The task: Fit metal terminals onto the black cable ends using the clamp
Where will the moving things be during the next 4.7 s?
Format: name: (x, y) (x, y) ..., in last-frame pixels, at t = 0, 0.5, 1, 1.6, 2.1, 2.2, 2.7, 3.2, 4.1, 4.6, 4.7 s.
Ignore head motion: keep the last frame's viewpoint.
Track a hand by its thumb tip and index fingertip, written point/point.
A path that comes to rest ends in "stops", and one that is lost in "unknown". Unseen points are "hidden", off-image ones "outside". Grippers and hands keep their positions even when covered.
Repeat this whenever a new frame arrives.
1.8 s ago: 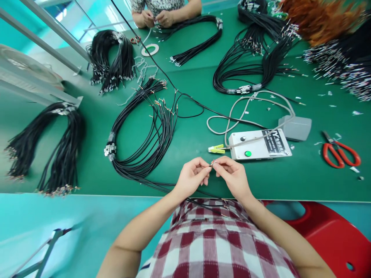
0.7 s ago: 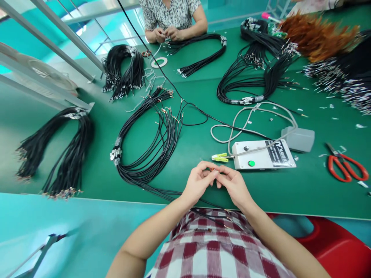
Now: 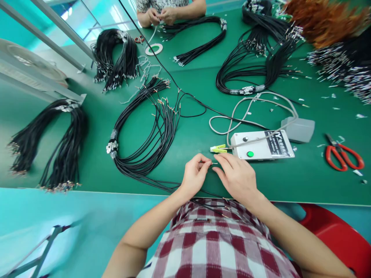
black cable: (211, 163) (210, 164) (215, 164) (217, 164) (212, 165) (213, 162) (211, 161) (214, 160) (206, 154) (208, 150) (208, 149)
left hand: (212, 161)/(209, 164) (213, 161)/(208, 164) (220, 163)/(214, 164) (222, 166)/(219, 165) (213, 161)/(210, 164) (212, 160)/(209, 163) (213, 158)/(209, 159) (215, 160)/(214, 161) (206, 152)/(204, 156) (208, 149)/(206, 152) (208, 148)/(207, 152)
right hand: (217, 166)/(216, 157) (213, 165)/(213, 166) (214, 166)/(215, 169) (215, 165)/(214, 168) (219, 165)/(216, 167) (221, 165)/(218, 162) (214, 163)/(214, 162) (216, 162)/(214, 163) (222, 149)/(222, 147) (223, 146)/(223, 149) (223, 146)/(223, 149)

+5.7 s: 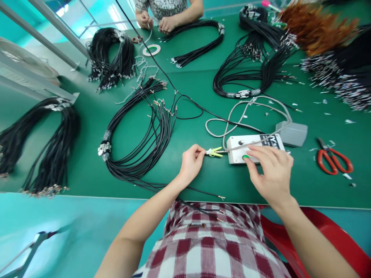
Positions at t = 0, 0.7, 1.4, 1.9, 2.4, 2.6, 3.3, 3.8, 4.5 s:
black cable: (205, 152) (193, 149) (179, 115) stops
black cable: (218, 196) (218, 194) (218, 192) (214, 172) (207, 171) (207, 169) (212, 171) (213, 169) (208, 167)
left hand: (204, 151)/(203, 154) (194, 147)/(191, 150) (215, 192)/(217, 195) (217, 175)/(210, 177) (208, 169)/(206, 175) (209, 169)/(206, 175) (220, 175)/(220, 168) (216, 169)/(212, 170) (205, 165)/(205, 169)
right hand: (242, 158)/(242, 153) (238, 177)/(238, 173) (231, 182)/(228, 178) (218, 176)/(216, 171) (212, 172)/(211, 171) (210, 173)/(208, 165) (213, 173)/(210, 173) (211, 172)/(213, 174) (212, 167)/(213, 167)

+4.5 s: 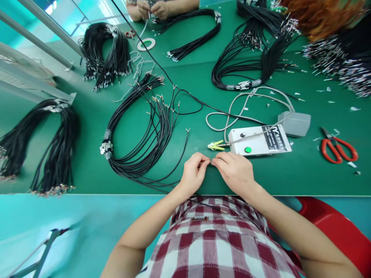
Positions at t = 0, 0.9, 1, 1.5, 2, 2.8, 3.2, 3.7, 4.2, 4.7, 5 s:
black cable: (210, 161) (206, 146) (206, 146) (207, 146) (187, 143) (146, 126) hidden hidden hidden hidden hidden
black cable: hidden hidden hidden hidden hidden (203, 193) (225, 179) (231, 172) (225, 167) (226, 166) (217, 167)
left hand: (208, 160)/(208, 164) (205, 145)/(205, 149) (206, 145)/(205, 149) (206, 145)/(206, 149) (192, 147)/(189, 141) (157, 132)/(154, 134) (189, 185)/(190, 187) (229, 174)/(230, 175) (226, 170)/(224, 168) (229, 166)/(225, 165) (219, 164)/(215, 168)
right hand: (215, 161)/(216, 161) (221, 144)/(221, 146) (220, 145)/(221, 145) (253, 163)/(250, 163) (245, 168)/(243, 166) (237, 174)/(234, 170) (236, 174)/(233, 170) (244, 170)/(237, 168) (229, 166)/(228, 167) (224, 166)/(224, 170) (223, 167)/(222, 170)

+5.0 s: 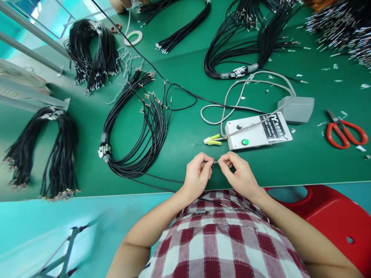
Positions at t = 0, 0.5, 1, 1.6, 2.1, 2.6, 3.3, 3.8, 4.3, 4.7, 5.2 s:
black cable: (214, 162) (215, 163) (219, 167) (216, 164) (207, 160) (204, 164) (200, 164) (201, 162) (209, 162) (211, 165) (214, 164)
red-handled scissors: (343, 130) (343, 130) (343, 130) (345, 132) (302, 161) (230, 168) (226, 166) (325, 140) (340, 138) stops
left hand: (215, 159)/(212, 163) (219, 164)/(215, 164) (224, 169)/(217, 173) (219, 165)/(216, 171) (210, 159)/(208, 166) (206, 166)/(203, 171) (202, 165)/(201, 169) (202, 161)/(205, 168) (211, 161)/(213, 167) (213, 164)/(213, 168) (215, 161)/(213, 164)
right hand: (220, 162)/(219, 165) (219, 163)/(218, 165) (221, 161)/(222, 165) (346, 131)/(348, 134) (267, 174)/(261, 167) (223, 172)/(238, 169) (221, 165)/(234, 167) (300, 141)/(300, 144) (249, 166)/(249, 155) (214, 164)/(215, 168) (216, 164)/(219, 172)

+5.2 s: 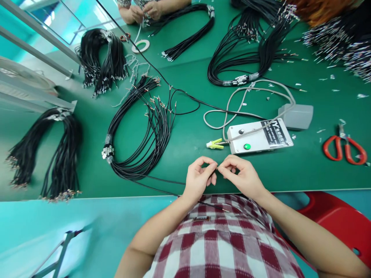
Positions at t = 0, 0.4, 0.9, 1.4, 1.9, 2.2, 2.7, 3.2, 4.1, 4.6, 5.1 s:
black cable: (217, 167) (213, 169) (206, 160) (203, 146) (205, 145) (205, 146) (191, 144) hidden hidden hidden hidden
black cable: hidden hidden hidden hidden hidden hidden hidden (196, 196) (225, 167) (217, 162) (215, 161)
left hand: (218, 164)/(215, 167) (210, 168)/(213, 171) (205, 158)/(206, 161) (203, 144)/(203, 147) (204, 143)/(204, 146) (205, 144)/(205, 146) (190, 140)/(188, 142) (191, 189)/(195, 185) (223, 168)/(225, 169) (217, 164)/(217, 168) (215, 162)/(215, 166)
right hand: (218, 167)/(222, 175) (218, 169)/(217, 172) (217, 154)/(215, 152) (219, 139)/(221, 147) (225, 143)/(224, 137) (252, 156)/(252, 158) (245, 162)/(248, 161) (240, 173)/(237, 171) (233, 170)/(228, 160) (222, 158)/(220, 158) (220, 157)/(219, 158)

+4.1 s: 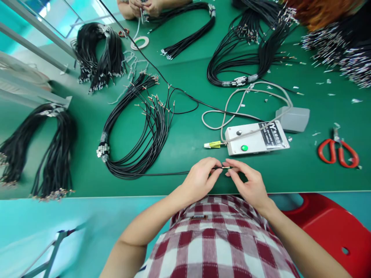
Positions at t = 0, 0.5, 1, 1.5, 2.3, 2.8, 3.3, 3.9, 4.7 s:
black cable: (221, 168) (214, 163) (212, 162) (208, 160) (205, 159) (208, 163) (205, 164) (198, 150) (202, 147)
left hand: (220, 169)/(222, 170) (213, 165)/(214, 169) (212, 163)/(212, 167) (210, 160)/(209, 165) (206, 160)/(204, 167) (208, 161)/(207, 163) (204, 162)/(203, 166) (201, 146)/(196, 150) (202, 144)/(201, 147)
right hand: (230, 171)/(225, 161) (219, 159)/(217, 159) (217, 158)/(216, 159) (218, 160)/(216, 159) (207, 159)/(207, 161) (212, 164)/(211, 167) (207, 166)/(208, 164) (218, 146)/(215, 143) (216, 145)/(213, 145)

